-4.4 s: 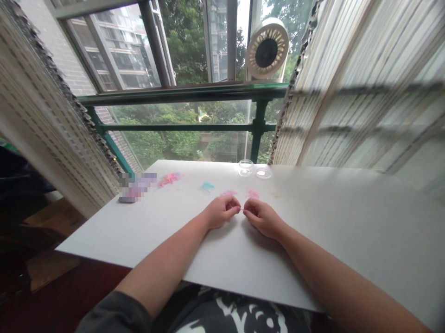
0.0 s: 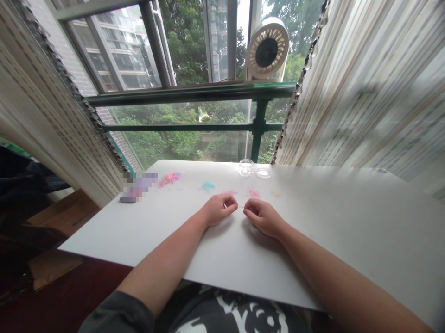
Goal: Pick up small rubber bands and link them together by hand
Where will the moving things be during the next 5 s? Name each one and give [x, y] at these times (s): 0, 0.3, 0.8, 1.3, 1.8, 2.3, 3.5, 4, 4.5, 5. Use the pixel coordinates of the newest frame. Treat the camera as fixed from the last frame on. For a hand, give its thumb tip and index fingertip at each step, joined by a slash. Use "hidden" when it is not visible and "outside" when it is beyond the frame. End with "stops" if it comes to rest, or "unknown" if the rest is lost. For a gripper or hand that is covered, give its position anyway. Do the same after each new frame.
small purple rubber band: [237, 206] [225, 196] [223, 196] [223, 196] [223, 196] hidden hidden hidden hidden hidden
small bunch of pink rubber bands: hidden hidden hidden hidden hidden hidden hidden [171, 184] [239, 188] [244, 202]
left hand: [236, 206]/[236, 208] [224, 197]/[225, 198] [222, 197]/[223, 198] [220, 197]/[222, 198] [221, 198]/[223, 198] [209, 192]/[212, 190] [169, 191]/[170, 188] [171, 187]/[172, 185] [236, 191]/[241, 189] [241, 203]/[244, 200]

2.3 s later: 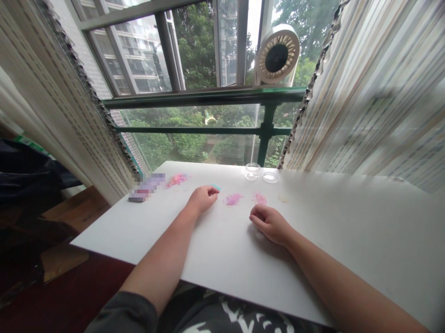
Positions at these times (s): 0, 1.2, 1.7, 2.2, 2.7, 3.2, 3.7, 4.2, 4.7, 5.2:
small bunch of pink rubber bands: hidden hidden [178, 185] [246, 192] [250, 206] [252, 207] [252, 209] [252, 212] stops
left hand: [215, 195]/[218, 193] [175, 192]/[176, 189] [178, 188]/[179, 186] [243, 195]/[247, 194] [248, 207]/[250, 205] [248, 209]/[251, 208] [249, 210]/[250, 210] [248, 212]/[248, 212] stops
right hand: [252, 219]/[254, 222] [251, 219]/[252, 222] [251, 219]/[252, 223] [253, 213]/[252, 214] [253, 211]/[255, 212] [255, 210]/[257, 213] [256, 213]/[258, 214] stops

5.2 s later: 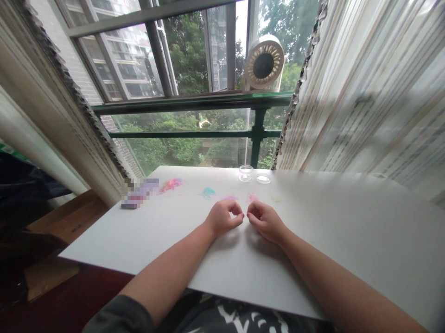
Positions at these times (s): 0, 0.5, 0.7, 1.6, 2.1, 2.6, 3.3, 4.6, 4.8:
small bunch of pink rubber bands: [245, 216] [244, 215] [244, 215] [256, 207] [260, 203] [255, 209] [259, 208] hidden hidden
right hand: [249, 216]/[250, 218] [249, 215]/[250, 217] [247, 214]/[249, 216] [260, 209]/[258, 211] [267, 205]/[261, 204] [257, 212]/[255, 212] [265, 214]/[260, 211] [267, 198]/[267, 203] [268, 199]/[273, 207]

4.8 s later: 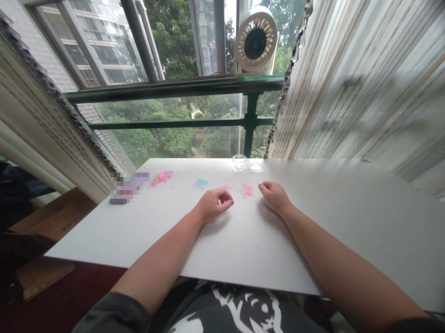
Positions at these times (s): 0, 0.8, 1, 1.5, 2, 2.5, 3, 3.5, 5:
small bunch of mixed-colour rubber bands: hidden hidden hidden [162, 191] [161, 190] [185, 184] [233, 209] [235, 212] [234, 213]
left hand: [231, 202]/[230, 203] [148, 198]/[145, 192] [160, 196]/[158, 190] [161, 193]/[162, 192] [161, 192]/[161, 192] [184, 182]/[185, 187] [234, 211]/[233, 212] [235, 211]/[234, 212] [234, 215]/[232, 216]
right hand: [261, 188]/[265, 195] [246, 209]/[256, 212] [245, 209]/[256, 212] [244, 210]/[254, 213] [244, 209]/[254, 213] [244, 210]/[252, 214] [241, 211]/[244, 211] [238, 215]/[240, 212] [249, 202]/[248, 204]

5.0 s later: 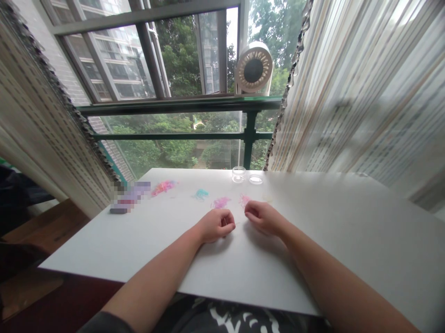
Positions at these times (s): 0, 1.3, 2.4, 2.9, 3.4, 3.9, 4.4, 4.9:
right hand: [249, 215]/[248, 217] [272, 198]/[266, 200] [280, 194]/[277, 191] [237, 224]/[236, 218] [240, 225]/[238, 224] [240, 226]/[241, 227] stops

